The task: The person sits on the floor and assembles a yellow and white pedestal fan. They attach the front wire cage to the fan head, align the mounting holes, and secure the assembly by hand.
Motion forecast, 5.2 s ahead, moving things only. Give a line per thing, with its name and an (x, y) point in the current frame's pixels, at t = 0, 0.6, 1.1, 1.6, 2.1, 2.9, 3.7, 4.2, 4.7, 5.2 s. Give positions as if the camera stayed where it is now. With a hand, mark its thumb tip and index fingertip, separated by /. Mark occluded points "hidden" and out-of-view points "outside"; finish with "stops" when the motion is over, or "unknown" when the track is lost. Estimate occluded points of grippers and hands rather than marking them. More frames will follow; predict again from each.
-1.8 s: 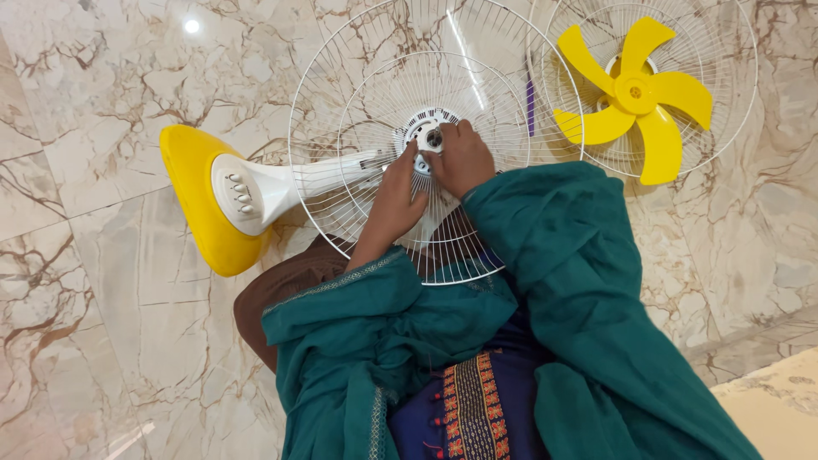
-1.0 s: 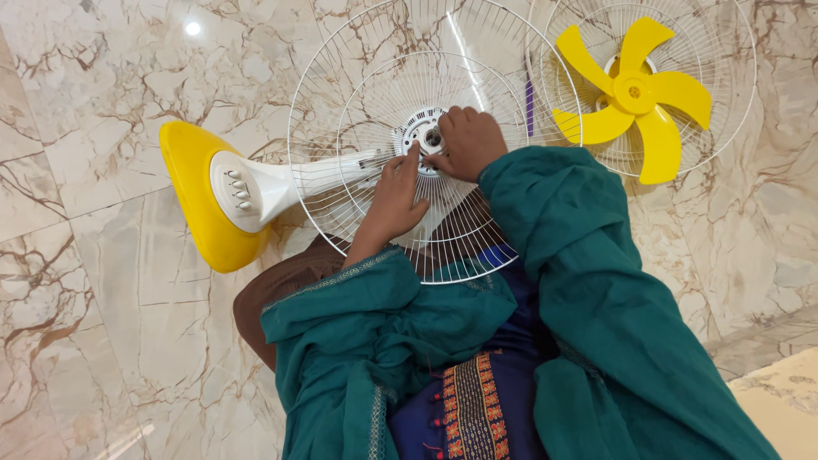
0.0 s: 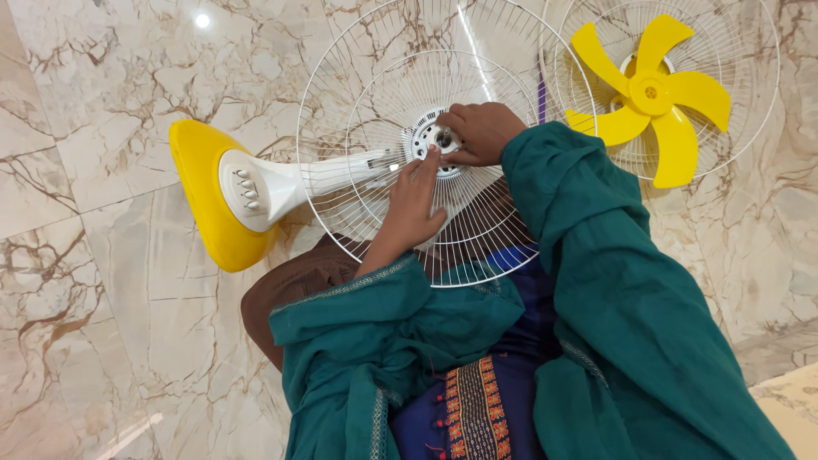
yellow and white fan body: (276, 188) (267, 152) (266, 153) (271, 173) (286, 186) (278, 176) (278, 176) (278, 176) (278, 176) (288, 173)
left hand: (442, 212)/(433, 149) (433, 206)/(413, 150) (235, 168)/(162, 156) (223, 208)/(192, 211) (233, 209)/(209, 214) (464, 230)/(449, 163) (464, 236)/(452, 169) (467, 235)/(451, 176) (468, 238)/(454, 173) (466, 231)/(453, 174)
right hand: (447, 162)/(443, 121) (423, 157)/(452, 132) (430, 167)/(444, 135) (428, 148)/(452, 133) (440, 153)/(460, 120) (441, 154)/(446, 116) (450, 160)/(447, 121) (434, 152)/(458, 119) (441, 159)/(463, 131) (436, 152)/(464, 147)

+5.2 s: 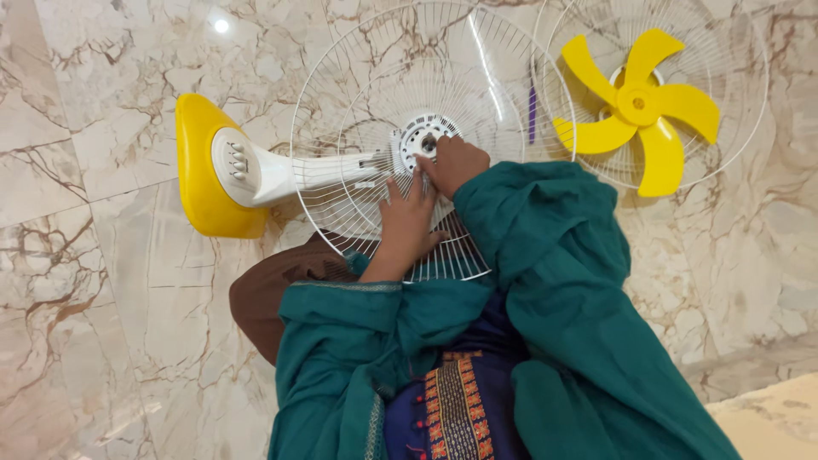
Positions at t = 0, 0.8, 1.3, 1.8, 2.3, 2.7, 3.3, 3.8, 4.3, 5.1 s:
yellow and white fan body: (268, 171) (276, 178) (289, 159) (291, 154) (293, 155) (299, 126) (311, 95) (285, 131) (292, 183) (271, 172)
white plastic lock nut: (428, 144) (421, 144) (432, 145) (435, 141) (436, 143) (440, 146) (448, 148) (444, 152) (442, 142) (436, 137)
left hand: (442, 236)/(432, 180) (445, 153)/(423, 131) (442, 169)/(447, 134) (470, 135)/(421, 128) (459, 137)/(426, 125) (460, 156)/(444, 125) (315, 122)/(271, 92) (237, 173)/(197, 168) (289, 193)/(256, 174) (425, 207)/(398, 150)
right hand: (417, 159)/(444, 155) (448, 188)/(453, 129) (532, 106)/(569, 57) (533, 106)/(571, 58) (534, 105)/(574, 57) (538, 103)/(572, 57) (545, 100)/(576, 54) (458, 169)/(449, 125) (441, 163)/(435, 129) (426, 151)/(435, 122)

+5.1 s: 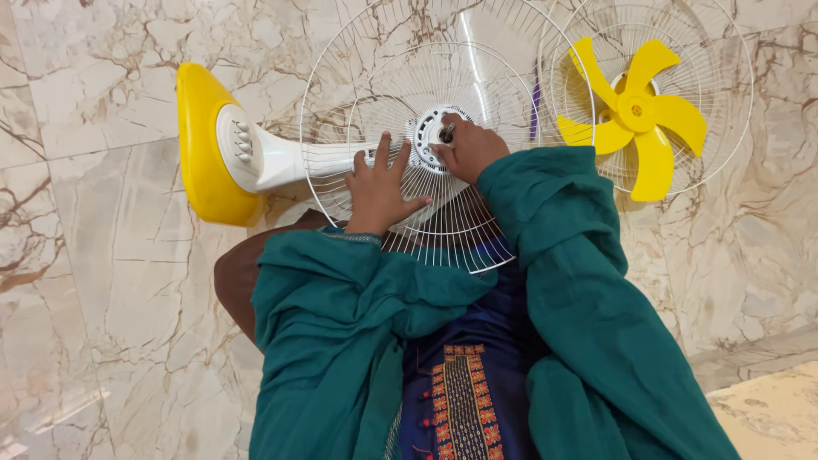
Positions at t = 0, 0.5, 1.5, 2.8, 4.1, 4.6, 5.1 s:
yellow and white fan body: (274, 157) (274, 157) (274, 157) (269, 122) (261, 147) (264, 146) (267, 146)
left hand: (428, 204)/(407, 143) (427, 206)/(409, 145) (422, 210)/(420, 154) (290, 129)/(276, 96) (218, 155)/(193, 170) (220, 146)/(180, 144) (307, 131)/(280, 98)
right hand: (436, 147)/(447, 119) (430, 146)/(459, 121) (448, 167)/(423, 132) (429, 168)/(439, 129) (429, 162)/(445, 127) (426, 161)/(453, 131) (432, 161)/(443, 129)

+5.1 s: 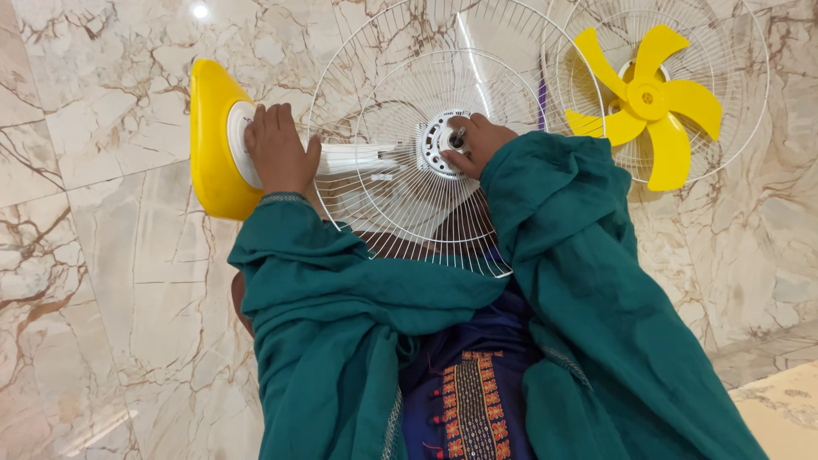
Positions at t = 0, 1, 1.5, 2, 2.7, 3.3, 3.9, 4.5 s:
left hand: (318, 136)/(288, 105) (339, 144)/(301, 107) (436, 181)/(414, 130) (436, 176)/(411, 129) (435, 178)/(417, 127) (435, 178)/(423, 132) stops
right hand: (446, 154)/(454, 121) (447, 150)/(465, 112) (456, 151)/(457, 111) (439, 138)/(454, 112) (450, 158)/(460, 116) (447, 156)/(462, 122) (435, 149)/(467, 135) (456, 156)/(442, 120)

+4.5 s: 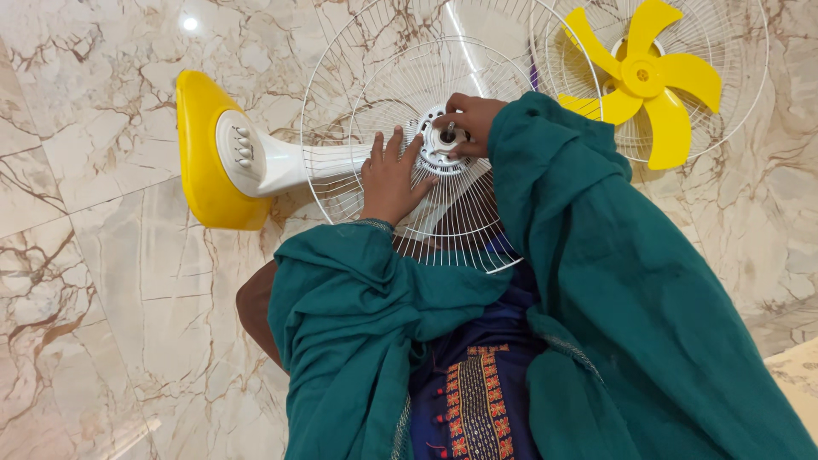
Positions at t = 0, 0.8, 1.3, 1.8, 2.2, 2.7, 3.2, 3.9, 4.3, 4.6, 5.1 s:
yellow and white fan body: (274, 161) (274, 161) (274, 161) (274, 161) (274, 161) (274, 161) (261, 139) (264, 138) (266, 130) stops
right hand: (454, 156)/(436, 121) (432, 150)/(444, 121) (430, 145)/(450, 119) (462, 152)/(455, 113) (463, 151)/(444, 120) (457, 151)/(442, 124) (447, 160)/(445, 127) (454, 160)/(442, 112) (456, 155)/(424, 129) (450, 159)/(427, 127) (440, 156)/(433, 120)

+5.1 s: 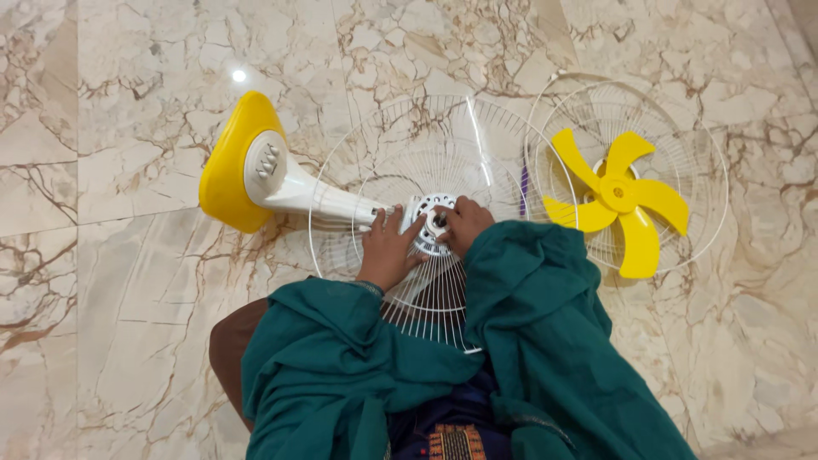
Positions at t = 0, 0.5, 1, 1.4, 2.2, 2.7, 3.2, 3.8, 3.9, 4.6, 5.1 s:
yellow and white fan body: (293, 184) (295, 188) (297, 187) (309, 201) (306, 207) (306, 207) (306, 207) (306, 207) (306, 207) (302, 199) (302, 194)
white plastic lock nut: (438, 221) (438, 223) (439, 217) (448, 230) (442, 234) (449, 236) (443, 235) (443, 238) (442, 236) stops
left hand: (426, 259)/(424, 216) (425, 260)/(421, 219) (441, 288)/(423, 253) (523, 375)/(525, 336) outside/(557, 441) (424, 363)/(424, 318) outside (230, 271)/(219, 264) (314, 238)/(306, 229) (410, 253)/(398, 212) (412, 252)/(399, 213)
right hand: (439, 240)/(438, 208) (426, 231)/(450, 215) (422, 227)/(452, 207) (453, 224)/(459, 208) (541, 234)/(556, 206) (446, 258)/(442, 223) (440, 258)/(438, 223) (438, 252)/(439, 224) (434, 252)/(439, 224) (436, 249)/(437, 220) (433, 243)/(439, 218)

